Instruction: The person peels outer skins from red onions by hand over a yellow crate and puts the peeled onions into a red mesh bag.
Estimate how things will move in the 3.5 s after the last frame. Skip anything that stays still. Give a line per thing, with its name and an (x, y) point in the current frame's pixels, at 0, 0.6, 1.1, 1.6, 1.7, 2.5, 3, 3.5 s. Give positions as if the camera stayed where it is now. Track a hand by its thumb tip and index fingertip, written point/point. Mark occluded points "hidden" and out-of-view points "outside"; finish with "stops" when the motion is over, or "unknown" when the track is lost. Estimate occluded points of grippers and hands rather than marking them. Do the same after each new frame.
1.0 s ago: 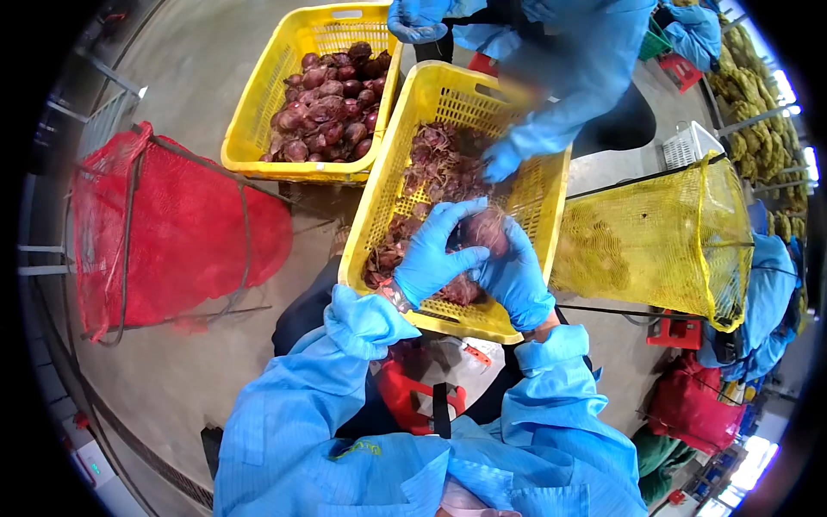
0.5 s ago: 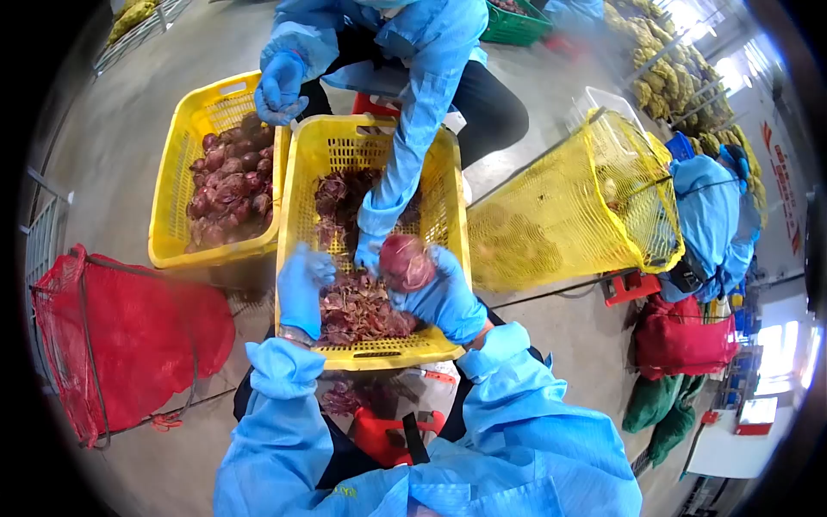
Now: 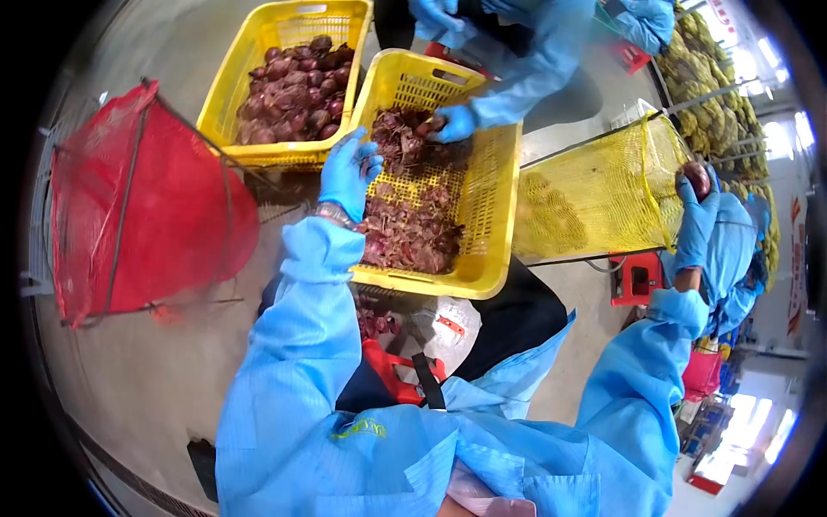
red onion: hidden hidden hidden hidden hidden hidden (445, 195) (467, 176)
left hand: (354, 138)/(362, 130) (313, 127)/(337, 122) (315, 126)/(336, 122) (322, 123)/(343, 121) (318, 123)/(340, 121) (448, 200)/(439, 153) (441, 174)/(444, 166) (442, 173)/(427, 134)
right hand: (685, 178)/(703, 163) (367, 229)/(357, 211) (449, 238)/(449, 229) (367, 220)/(363, 209) (370, 222)/(371, 212) (455, 182)/(438, 177) (465, 169)/(441, 172) (495, 160)/(458, 156)

